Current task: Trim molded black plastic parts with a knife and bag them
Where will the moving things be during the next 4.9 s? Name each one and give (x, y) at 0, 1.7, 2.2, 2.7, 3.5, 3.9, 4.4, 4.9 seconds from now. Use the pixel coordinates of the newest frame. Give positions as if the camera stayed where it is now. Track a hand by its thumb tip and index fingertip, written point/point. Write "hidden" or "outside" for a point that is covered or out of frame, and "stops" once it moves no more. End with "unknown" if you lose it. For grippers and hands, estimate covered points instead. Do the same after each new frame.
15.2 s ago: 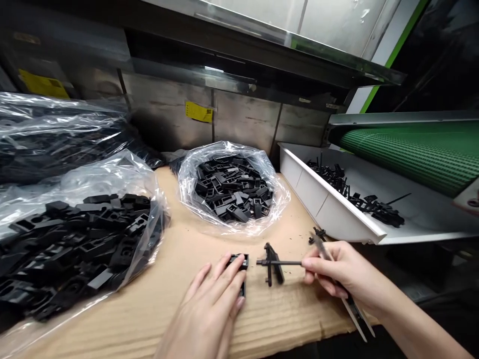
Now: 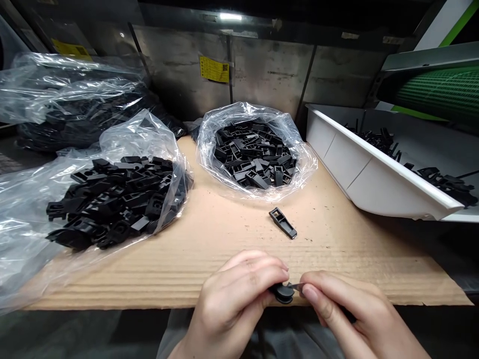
metal utility knife: (311, 292) (327, 249) (317, 256) (306, 263) (295, 246) (310, 258) (294, 272) (302, 267)
flat black plastic lever: (283, 222) (283, 222) (292, 279) (273, 254) (277, 260) (277, 262) (275, 262) (279, 263)
left hand: (270, 287)/(297, 282) (150, 188)/(152, 170) (292, 294)/(311, 266) (263, 265)/(277, 258) (264, 274)/(279, 266) (266, 275)/(280, 270) (263, 274)/(277, 279) (271, 276)/(285, 273)
right hand: (310, 291)/(309, 318) (305, 246)/(302, 239) unknown

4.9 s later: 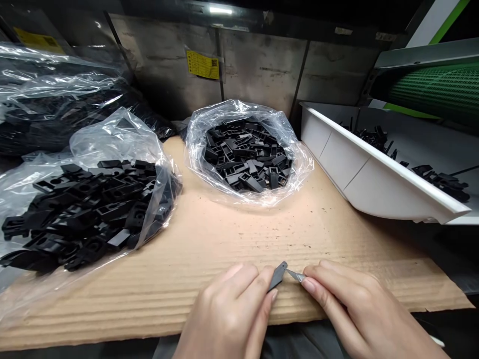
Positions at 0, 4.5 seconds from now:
metal utility knife: (301, 278) (300, 290)
left hand: (268, 292)/(283, 287) (272, 289)/(291, 292)
right hand: (312, 285)/(307, 305) (308, 294)/(294, 279)

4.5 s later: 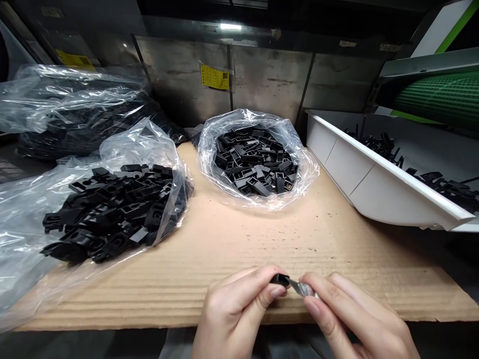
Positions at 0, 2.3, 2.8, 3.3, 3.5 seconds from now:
metal utility knife: (305, 290) (437, 186) (347, 231) (427, 248) (408, 264)
black plastic sprue: hidden (332, 231) (272, 241) (320, 228) (341, 231)
black plastic buckle housing: hidden (289, 236) (251, 265) (249, 272) (270, 276)
black plastic buckle housing: hidden (294, 202) (251, 236) stops
flat black plastic lever: hidden (399, 258) (287, 262) (299, 266) (299, 266)
right hand: (313, 294)/(300, 279) (366, 184)/(366, 206) (298, 219)/(301, 233) (362, 235)/(354, 241) (378, 254)/(377, 258)

